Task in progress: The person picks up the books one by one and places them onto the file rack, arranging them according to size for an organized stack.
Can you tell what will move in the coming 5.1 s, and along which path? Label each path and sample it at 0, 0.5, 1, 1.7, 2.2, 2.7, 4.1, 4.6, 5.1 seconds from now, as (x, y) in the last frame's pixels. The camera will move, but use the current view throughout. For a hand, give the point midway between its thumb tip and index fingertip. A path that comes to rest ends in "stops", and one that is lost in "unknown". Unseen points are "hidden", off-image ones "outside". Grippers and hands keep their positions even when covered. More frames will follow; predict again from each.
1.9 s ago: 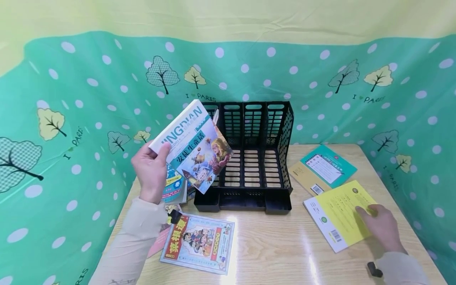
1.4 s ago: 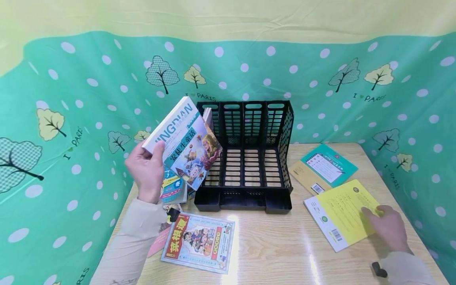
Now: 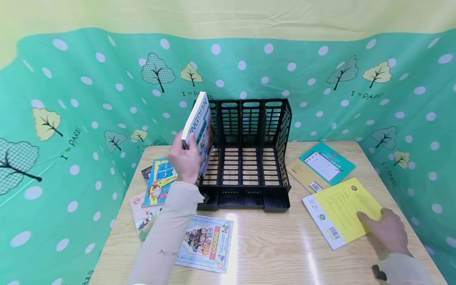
left hand: (187, 130) (191, 132) (196, 131) (195, 135) (196, 134) (197, 134) (195, 142) (197, 148) (192, 155)
right hand: (374, 213) (372, 214) (372, 215) (373, 216) (372, 216) (373, 216) (371, 216) (372, 216) (376, 225)

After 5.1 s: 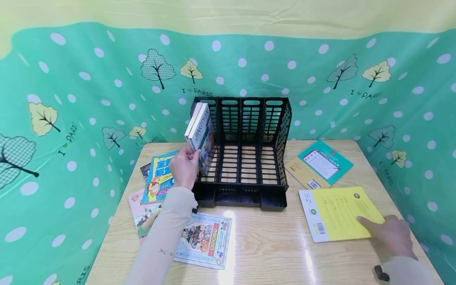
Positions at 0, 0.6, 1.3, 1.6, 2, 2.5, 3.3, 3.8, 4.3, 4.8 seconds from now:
yellow book with lion cover: (341, 214) (342, 214) (336, 207) (333, 204) (330, 203) (329, 200) (326, 202) (319, 198) (305, 190) (295, 185)
left hand: (192, 152) (191, 156) (203, 162) (233, 178) (264, 202) (294, 225) (288, 215) (280, 209) (270, 204) (258, 202)
right hand: (374, 223) (384, 216) (370, 208) (366, 204) (362, 198) (366, 195) (360, 196) (355, 186) (356, 189) (325, 200)

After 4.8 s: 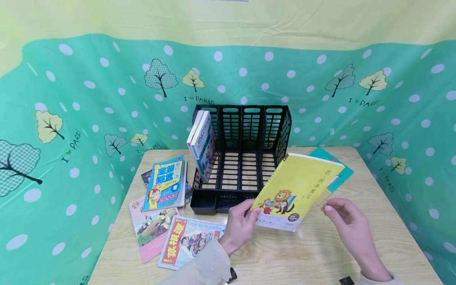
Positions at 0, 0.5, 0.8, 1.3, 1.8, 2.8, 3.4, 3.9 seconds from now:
yellow book with lion cover: (296, 191) (292, 188) (290, 189) (287, 190) (281, 193) (274, 202) (272, 209) (268, 213)
left hand: (260, 208) (260, 206) (259, 206) (259, 207) (256, 207) (240, 173) (241, 181) (238, 187)
right hand: (326, 206) (310, 212) (306, 214) (301, 217) (301, 218) (298, 226) (296, 231) (291, 231)

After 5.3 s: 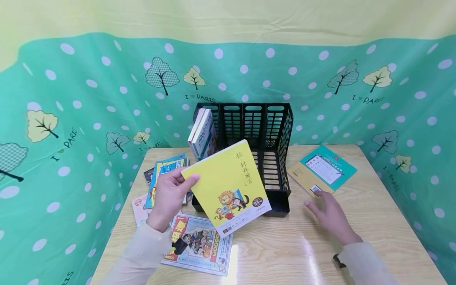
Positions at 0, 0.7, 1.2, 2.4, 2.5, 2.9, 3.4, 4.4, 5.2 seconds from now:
yellow book with lion cover: (228, 188) (202, 170) (190, 156) (194, 142) (195, 141) (201, 139) (206, 137) (209, 131) (210, 131)
teal and orange book: (322, 172) (322, 172) (322, 172) (325, 182) (326, 182) stops
left hand: (196, 173) (166, 160) (153, 152) (170, 140) (173, 139) (184, 138) (192, 136) (200, 137) (203, 138)
right hand: (311, 197) (310, 196) (311, 200) (321, 209) (322, 210) (323, 211) (323, 210) (327, 214) (341, 207)

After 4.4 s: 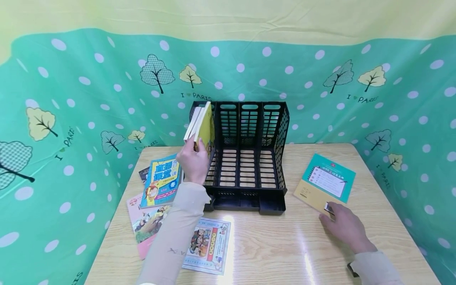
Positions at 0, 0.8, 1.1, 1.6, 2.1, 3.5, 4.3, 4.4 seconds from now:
left hand: (196, 135) (199, 137) (201, 137) (199, 135) (199, 135) (199, 143) (195, 154) (194, 154)
right hand: (323, 212) (337, 205) (335, 203) (334, 201) (334, 203) (326, 210) stops

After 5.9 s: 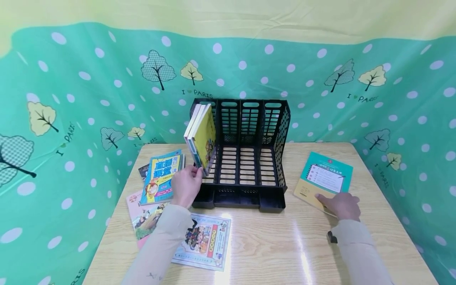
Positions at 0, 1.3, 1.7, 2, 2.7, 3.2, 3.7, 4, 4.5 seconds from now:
teal and orange book: (323, 183) hidden (323, 181) (326, 182) (325, 181) (322, 180) (320, 178) (315, 179) (306, 179)
left hand: (197, 171) (207, 184) (210, 185) (213, 185) (218, 185) (223, 185) (238, 184) (248, 182) (256, 179)

